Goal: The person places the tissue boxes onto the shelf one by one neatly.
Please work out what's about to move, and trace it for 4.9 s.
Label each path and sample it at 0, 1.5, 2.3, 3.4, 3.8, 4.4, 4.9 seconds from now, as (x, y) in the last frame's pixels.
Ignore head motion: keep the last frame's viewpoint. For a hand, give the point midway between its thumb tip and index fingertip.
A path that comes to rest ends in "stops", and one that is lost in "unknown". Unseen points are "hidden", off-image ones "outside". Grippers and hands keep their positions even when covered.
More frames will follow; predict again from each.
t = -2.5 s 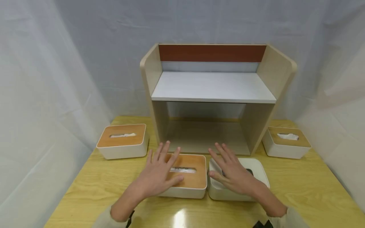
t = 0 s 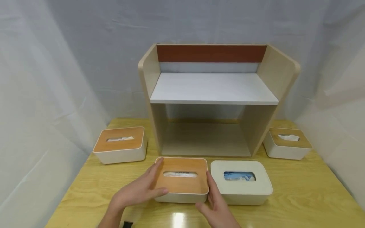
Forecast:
white tissue box with wooden lid: (181, 179) (180, 178) (179, 173) (180, 160) (180, 156) (181, 154) (181, 150)
left hand: (162, 170) (157, 167) (155, 168) (158, 156) (159, 153) (158, 151) (159, 148)
right hand: (196, 182) (196, 185) (195, 179) (195, 163) (195, 159) (195, 156) (195, 156)

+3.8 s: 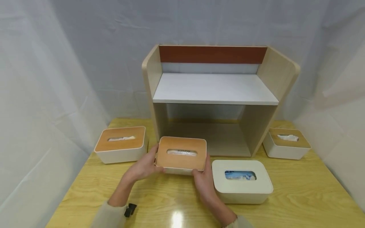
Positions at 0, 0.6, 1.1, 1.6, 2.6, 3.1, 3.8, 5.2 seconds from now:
white tissue box with wooden lid: (181, 156) (182, 154) (182, 150) (183, 149) (184, 144) (184, 141) (183, 136) (184, 134)
left hand: (160, 153) (160, 151) (160, 148) (162, 150) (160, 148) (162, 149) (165, 150) (165, 147)
right hand: (196, 159) (196, 156) (196, 155) (194, 165) (194, 157) (194, 154) (192, 148) (186, 149)

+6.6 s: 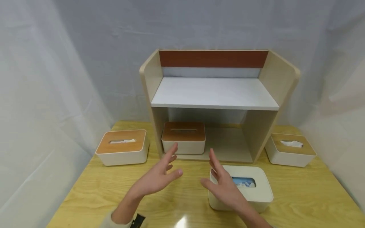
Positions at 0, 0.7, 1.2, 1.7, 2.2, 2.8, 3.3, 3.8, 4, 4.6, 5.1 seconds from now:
cream tissue box with blue pack inside: (241, 188) (241, 188) (241, 188) (239, 188) (235, 186) (228, 184) (223, 173) (220, 166) (221, 166) (220, 162) (220, 161)
left hand: (176, 154) (198, 166) (202, 178) (205, 185) (214, 182) (208, 179) (204, 168) (199, 160) (199, 160) (197, 156) (197, 156)
right hand: (200, 161) (232, 171) (242, 175) (252, 176) (245, 178) (240, 178) (235, 168) (231, 162) (231, 162) (232, 158) (232, 158)

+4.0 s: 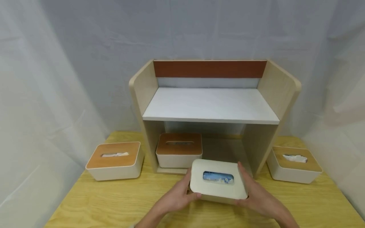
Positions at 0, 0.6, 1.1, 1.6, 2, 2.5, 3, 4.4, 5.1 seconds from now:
cream tissue box with blue pack inside: (218, 182) (218, 177) (218, 176) (220, 177) (226, 176) (230, 169) (230, 167) (228, 162) (227, 160)
left hand: (195, 175) (192, 170) (193, 170) (194, 171) (201, 170) (204, 166) (202, 167) (201, 172) (201, 170)
right hand: (230, 177) (231, 172) (231, 173) (234, 173) (240, 173) (244, 169) (244, 167) (245, 167) (246, 164)

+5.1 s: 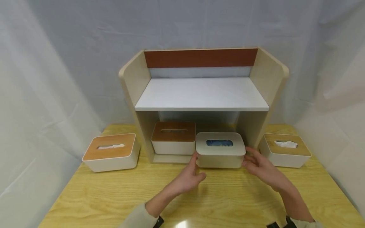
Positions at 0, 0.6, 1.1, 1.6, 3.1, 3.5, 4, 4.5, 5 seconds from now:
cream tissue box with blue pack inside: (220, 149) (220, 147) (219, 145) (219, 142) stops
left hand: (195, 159) (197, 160) (200, 159) (200, 157) (198, 156) (189, 156) (171, 155) (139, 148) (104, 145)
right hand: (238, 153) (231, 155) (229, 153) (231, 152) (230, 152) (225, 154) (217, 158) (197, 163) (167, 167)

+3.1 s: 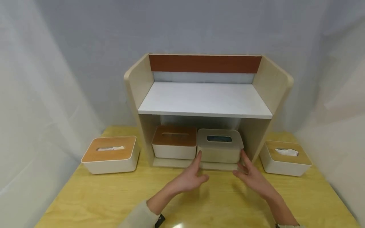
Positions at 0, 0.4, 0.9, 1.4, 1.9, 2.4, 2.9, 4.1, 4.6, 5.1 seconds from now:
white tissue box with wooden lid: (111, 155) (111, 155) (111, 155) (111, 155) (111, 155) (111, 155) (111, 155) (109, 155) (103, 153) (100, 155)
left hand: (199, 161) (191, 160) (172, 159) (140, 151) (105, 147) (83, 146) (81, 150) (92, 153) (83, 152) (78, 155)
right hand: (231, 158) (226, 159) (218, 163) (199, 168) (168, 171) (148, 170) (131, 163) (124, 161) (119, 160) (119, 160)

